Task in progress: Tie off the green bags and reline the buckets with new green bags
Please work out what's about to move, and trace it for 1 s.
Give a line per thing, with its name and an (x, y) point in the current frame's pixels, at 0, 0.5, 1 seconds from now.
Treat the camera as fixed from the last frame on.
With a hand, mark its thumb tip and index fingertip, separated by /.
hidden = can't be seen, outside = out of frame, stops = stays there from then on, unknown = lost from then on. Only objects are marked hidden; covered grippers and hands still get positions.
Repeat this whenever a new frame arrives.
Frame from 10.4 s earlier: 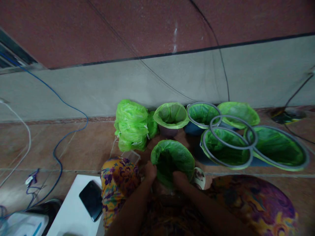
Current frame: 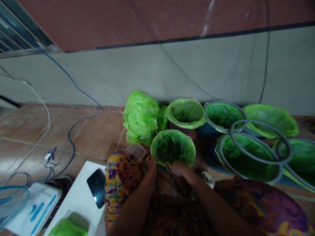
left hand: (152, 156)/(155, 158) (161, 165)/(159, 163) (161, 168)/(160, 163)
right hand: (166, 163)/(172, 169) (165, 167)/(165, 166) (176, 162)/(173, 163)

